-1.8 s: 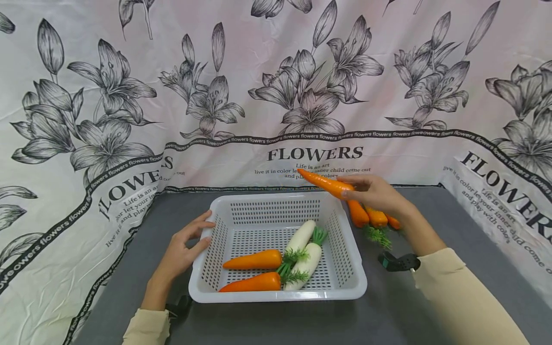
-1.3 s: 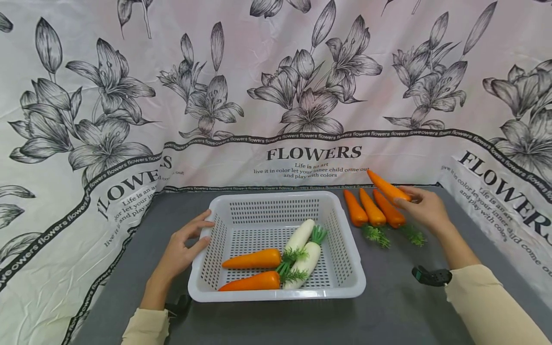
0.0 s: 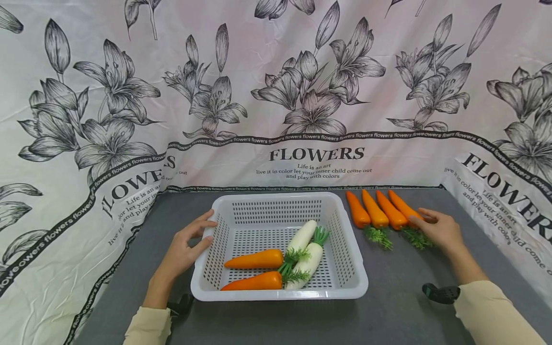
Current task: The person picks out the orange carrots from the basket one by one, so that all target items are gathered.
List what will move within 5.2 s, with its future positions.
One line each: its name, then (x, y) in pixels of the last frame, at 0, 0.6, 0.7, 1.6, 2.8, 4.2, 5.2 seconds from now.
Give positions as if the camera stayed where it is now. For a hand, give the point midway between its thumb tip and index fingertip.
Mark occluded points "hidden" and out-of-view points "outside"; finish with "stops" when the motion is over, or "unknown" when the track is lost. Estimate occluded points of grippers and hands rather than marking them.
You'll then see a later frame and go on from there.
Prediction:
orange carrot: (257, 260) (257, 260) (257, 260) (257, 260) (257, 260) (258, 249) (285, 209)
right hand: (417, 212) (402, 185) (392, 181) (314, 198) (271, 246) (271, 243) (304, 207)

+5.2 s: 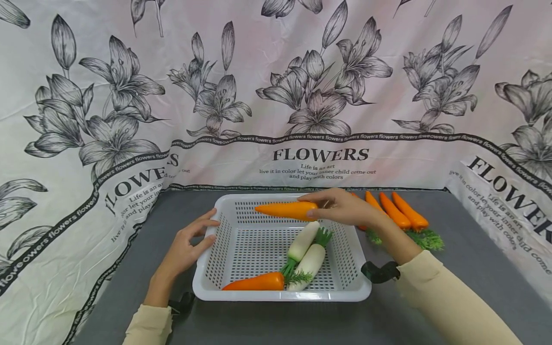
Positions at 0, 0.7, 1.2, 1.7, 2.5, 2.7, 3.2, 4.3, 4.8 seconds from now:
orange carrot: (288, 210) (353, 191) (406, 191) (427, 205) (423, 209) (423, 210) (430, 212) stops
right hand: (308, 207) (369, 192) (419, 195) (438, 207) (436, 214) (438, 213) (423, 180) (273, 226) (264, 254)

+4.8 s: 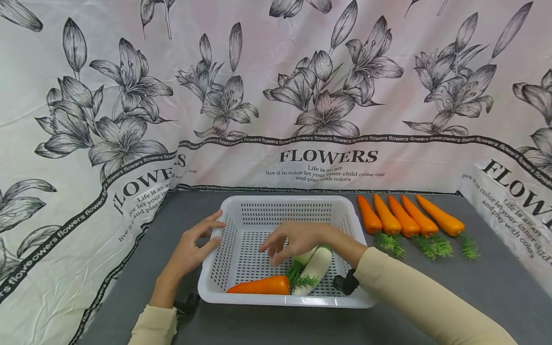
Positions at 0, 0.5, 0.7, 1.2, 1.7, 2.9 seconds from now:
orange carrot: (262, 287) (262, 287) (262, 286) (257, 266) (288, 217) (457, 200)
right hand: (270, 257) (273, 279) (273, 284) (270, 263) (303, 218) (468, 202)

